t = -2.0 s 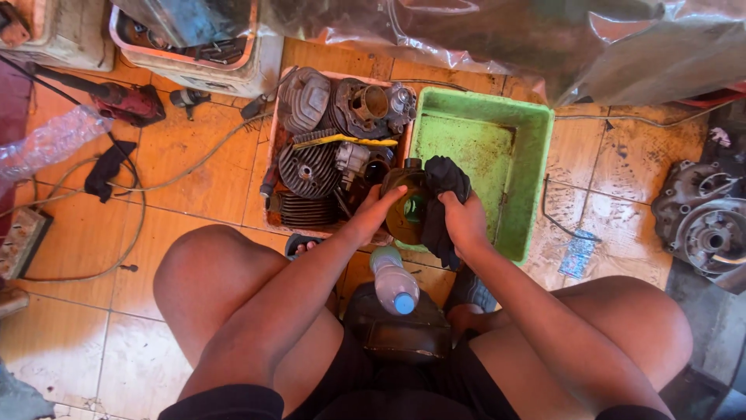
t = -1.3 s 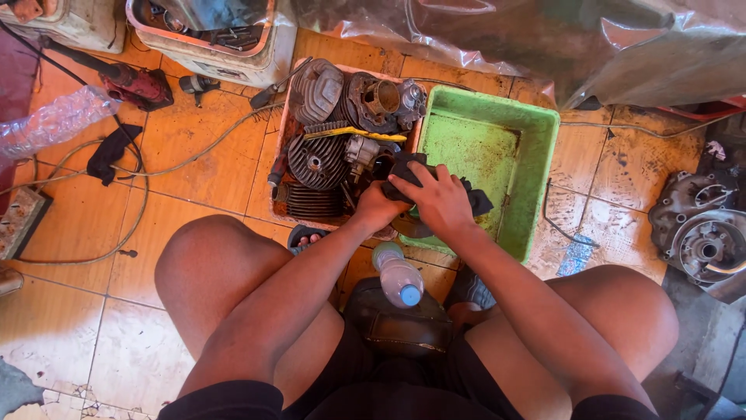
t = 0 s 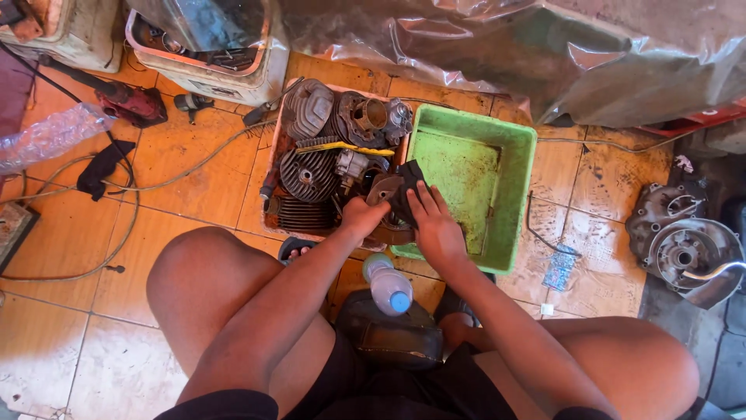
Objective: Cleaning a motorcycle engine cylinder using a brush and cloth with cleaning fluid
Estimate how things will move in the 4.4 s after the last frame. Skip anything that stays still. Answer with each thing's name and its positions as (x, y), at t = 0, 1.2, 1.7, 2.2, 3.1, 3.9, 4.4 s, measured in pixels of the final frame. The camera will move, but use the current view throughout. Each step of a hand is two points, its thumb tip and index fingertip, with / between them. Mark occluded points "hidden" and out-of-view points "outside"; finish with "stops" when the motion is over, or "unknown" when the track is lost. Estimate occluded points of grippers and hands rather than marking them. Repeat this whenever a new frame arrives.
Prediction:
black cloth: (409, 189) (414, 193) (413, 192) (412, 205) (461, 227) (403, 237) (402, 201)
left hand: (390, 203)/(375, 206) (373, 172)/(369, 185) (375, 172)/(375, 182) (385, 179)/(369, 188) (394, 180)/(369, 182) (400, 184)/(375, 184) (386, 177)/(376, 180)
right hand: (422, 224)/(409, 189) (407, 211)/(420, 180) (382, 223)/(375, 189) (383, 247)/(375, 233) (460, 219)/(470, 203) (405, 265)/(401, 245) (399, 214)/(413, 178)

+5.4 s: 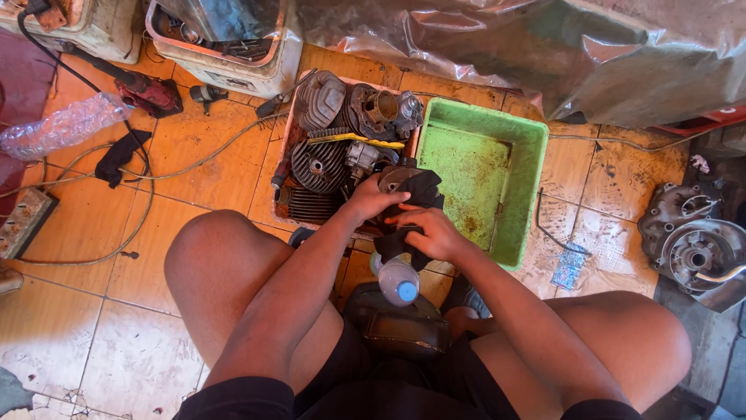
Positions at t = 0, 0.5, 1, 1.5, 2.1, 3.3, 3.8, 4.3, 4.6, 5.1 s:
finned engine cylinder: (399, 194) (400, 195) (401, 198) (399, 216) (408, 201) (404, 202) (381, 207) (401, 197) (394, 192) (401, 208)
black cloth: (414, 208) (409, 212) (423, 241) (398, 177) (411, 248) (464, 214) (417, 182) (392, 238) (427, 227) (386, 152)
left hand: (414, 195)/(393, 179) (414, 190)/(388, 180) (411, 182)/(384, 178) (405, 205)/(392, 184) (399, 200)/(382, 177) (397, 196)/(384, 181) (401, 157)/(388, 180) (411, 179)/(386, 177) (402, 186)/(384, 178) (394, 183)/(378, 174)
right hand: (406, 235)/(396, 229) (400, 236)/(392, 228) (427, 210)/(419, 214) (409, 192)/(392, 166) (422, 261)/(417, 240) (455, 190)/(457, 190) (395, 214)/(381, 193) (388, 247)/(387, 244) (418, 208)/(418, 210) (393, 120)/(393, 125)

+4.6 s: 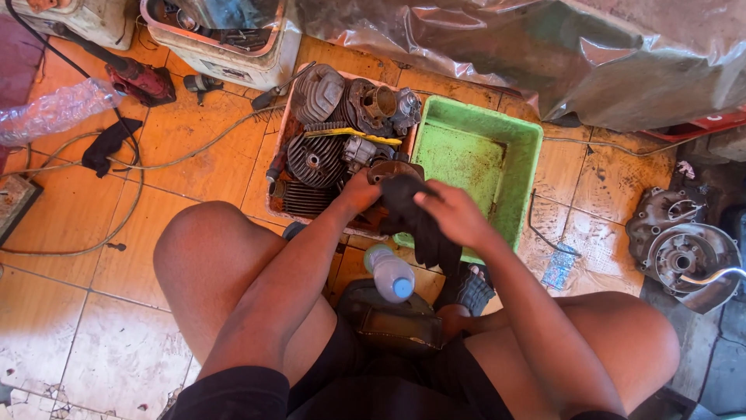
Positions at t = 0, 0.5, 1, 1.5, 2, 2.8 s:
finned engine cylinder: (389, 187) (396, 203) (386, 193) (417, 199) (401, 191) (433, 209)
black cloth: (422, 222) (383, 146) (347, 113) stops
left hand: (398, 181)/(380, 173) (390, 177)/(374, 168) (380, 192)/(374, 183) (395, 202)/(401, 197) (388, 193)/(406, 203) (386, 183)/(379, 192)
right hand: (414, 202)/(414, 205) (391, 113)/(391, 119) (451, 165)/(447, 174) (462, 173)/(449, 167) (436, 202)/(442, 138) (462, 216)/(464, 207)

